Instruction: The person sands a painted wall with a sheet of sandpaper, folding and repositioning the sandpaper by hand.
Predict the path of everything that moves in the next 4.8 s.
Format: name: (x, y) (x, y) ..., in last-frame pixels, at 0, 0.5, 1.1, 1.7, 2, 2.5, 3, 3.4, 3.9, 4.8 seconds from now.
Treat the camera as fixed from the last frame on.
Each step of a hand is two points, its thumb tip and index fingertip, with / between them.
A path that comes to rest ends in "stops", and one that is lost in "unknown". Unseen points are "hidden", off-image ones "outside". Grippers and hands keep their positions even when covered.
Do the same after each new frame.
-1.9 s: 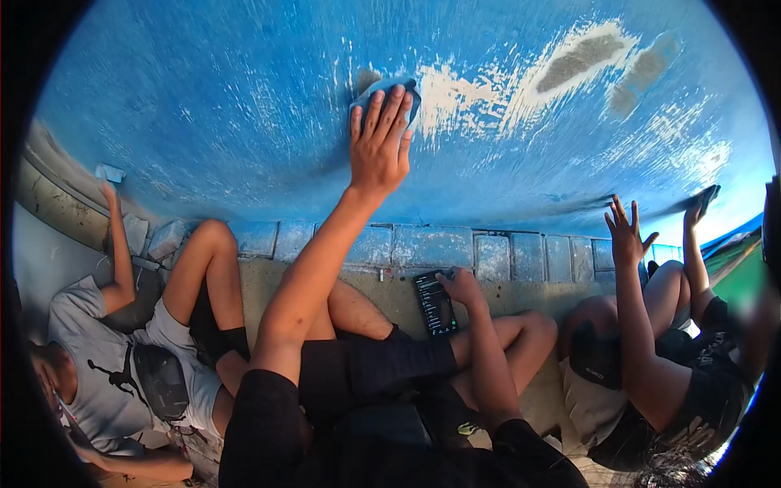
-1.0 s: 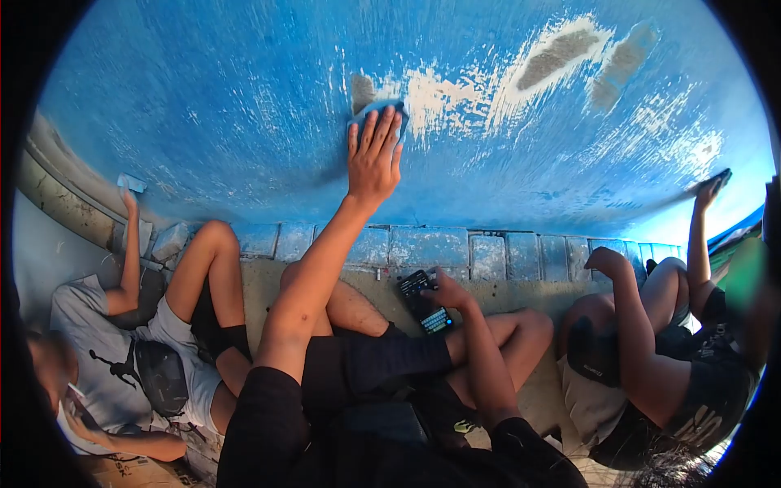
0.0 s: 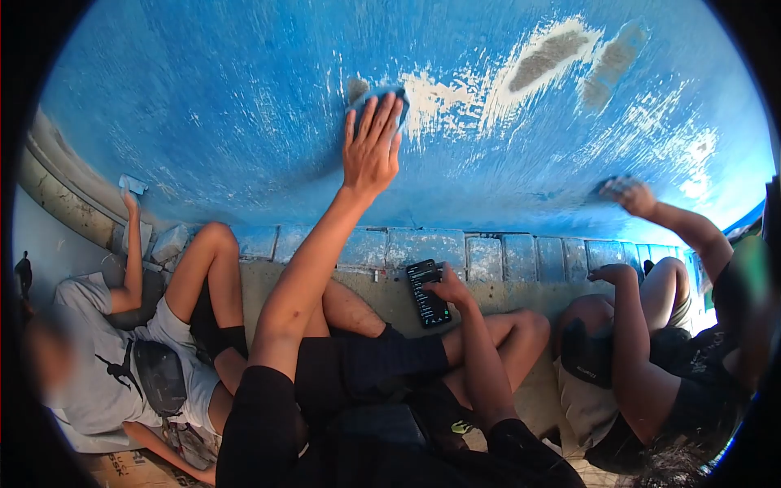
blue sandpaper sheet: (379, 106) (377, 134) (369, 79) (372, 107) (381, 108) (385, 126) (389, 114) (387, 132) (383, 109) (388, 131)
black smartphone: (428, 294) (425, 295) (418, 287) (411, 282) stops
left hand: (399, 135)/(397, 103) (393, 158)/(395, 129) (395, 107)/(389, 71) (394, 133)/(389, 102) (400, 137)/(400, 106) (400, 152)/(401, 123) (403, 141)/(407, 111) (401, 158)/(407, 132) (405, 138)/(400, 106) (405, 159)/(406, 132)
right hand: (420, 287)/(445, 262) (415, 294)/(436, 261) (434, 291)/(430, 263) (418, 309)/(425, 266) (425, 298)/(423, 268) (412, 300)/(422, 266) (412, 305)/(420, 267) (411, 306)/(421, 268) (408, 304)/(420, 268) (412, 298)/(424, 268)

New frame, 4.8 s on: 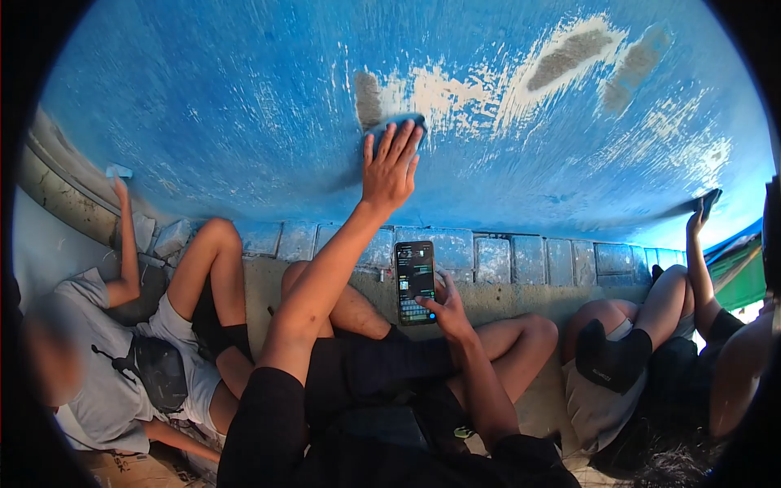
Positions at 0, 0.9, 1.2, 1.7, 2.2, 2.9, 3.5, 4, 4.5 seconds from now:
blue sandpaper sheet: (397, 128) (392, 144) (388, 123) (384, 114) (381, 107) (377, 97) (389, 114) (393, 140) (389, 131)
left hand: (415, 158)/(415, 130) (406, 166)/(412, 141) (407, 153)/(408, 125) (402, 143)/(406, 113) unknown

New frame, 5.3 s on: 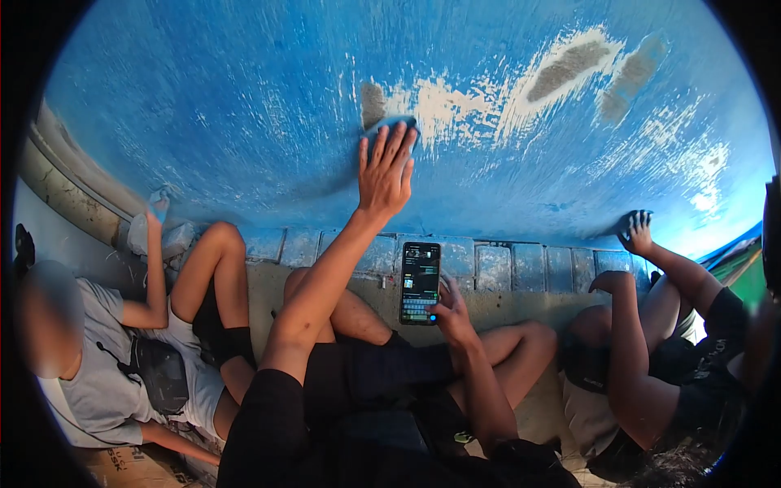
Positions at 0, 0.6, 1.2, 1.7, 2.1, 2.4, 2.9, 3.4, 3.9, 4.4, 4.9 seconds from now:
blue sandpaper sheet: (390, 131) (383, 132) (391, 148) (392, 155) (390, 126) (387, 146) (386, 134) (386, 133) (391, 121) (394, 139) (396, 155)
left hand: (410, 160)/(411, 130) (401, 164)/(403, 135) (406, 176)/(411, 151) (407, 183)/(409, 158) (410, 157)/(409, 127) (405, 172)/(409, 146) (404, 162)/(408, 135) (404, 162)/(409, 135) (410, 152)/(411, 122) unknown

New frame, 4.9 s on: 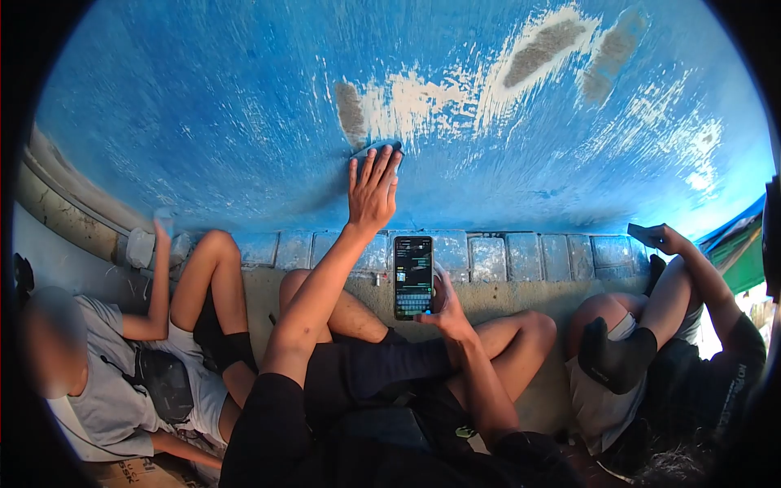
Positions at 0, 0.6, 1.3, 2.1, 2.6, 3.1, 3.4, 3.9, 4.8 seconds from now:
blue sandpaper sheet: (378, 152) (380, 152) (360, 110) (363, 126) (364, 135) (370, 139) (374, 141) (377, 167) (374, 117)
black smartphone: (414, 278) (419, 286) (423, 306) stops
left hand: (392, 178)/(397, 153) (395, 178)/(400, 153) (380, 139)/(382, 109) unknown
right hand: (417, 320)/(427, 262) (421, 295)/(431, 269) (424, 325)/(433, 293) (423, 308)/(443, 301) (423, 313)/(439, 306) (420, 306)/(440, 299) (418, 305)/(440, 299) (419, 308)/(440, 300) (424, 305)/(441, 300)

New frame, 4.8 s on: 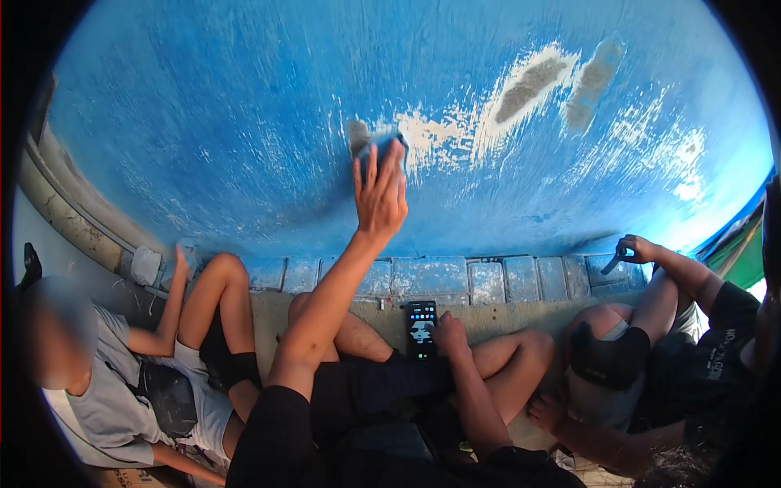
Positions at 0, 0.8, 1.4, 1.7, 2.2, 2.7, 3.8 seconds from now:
blue sandpaper sheet: (382, 151) (383, 190) (419, 241) (421, 248) (418, 265) (420, 271) (427, 289)
left hand: (401, 177)/(401, 148) (402, 217)/(398, 188) (405, 271)/(416, 244) (404, 273)/(413, 243) (407, 283)/(417, 255) (411, 281)/(415, 256) (411, 280)/(423, 279)
right hand: (427, 327)/(443, 322) (429, 315)/(442, 308) (444, 289)/(418, 256) (445, 292)/(427, 256) (443, 296)/(418, 268) (471, 276)/(470, 251) (453, 285)/(450, 280)

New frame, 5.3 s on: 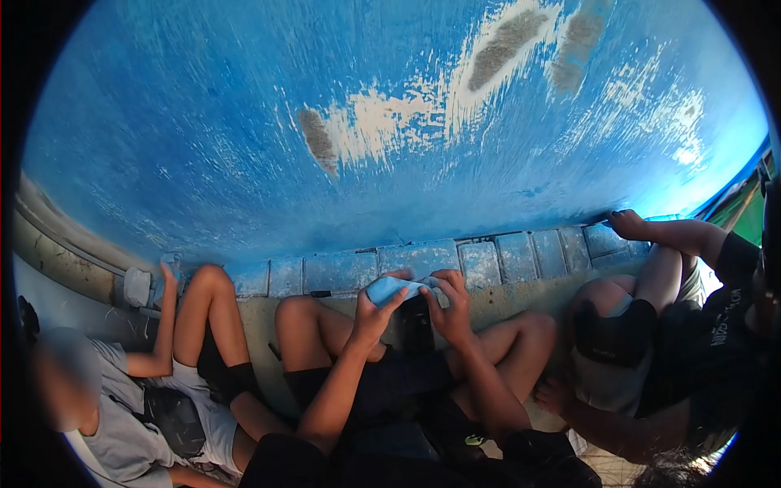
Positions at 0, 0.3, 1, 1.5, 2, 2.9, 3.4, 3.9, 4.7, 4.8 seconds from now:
left hand: (407, 290)/(403, 275) (411, 292)/(392, 274) (411, 283)/(394, 263) (416, 279)/(399, 265) (404, 277)/(404, 276) (416, 285)/(409, 273) (409, 281)/(402, 276) (408, 288)/(402, 282) (393, 281)/(395, 278) (395, 279)/(398, 277)

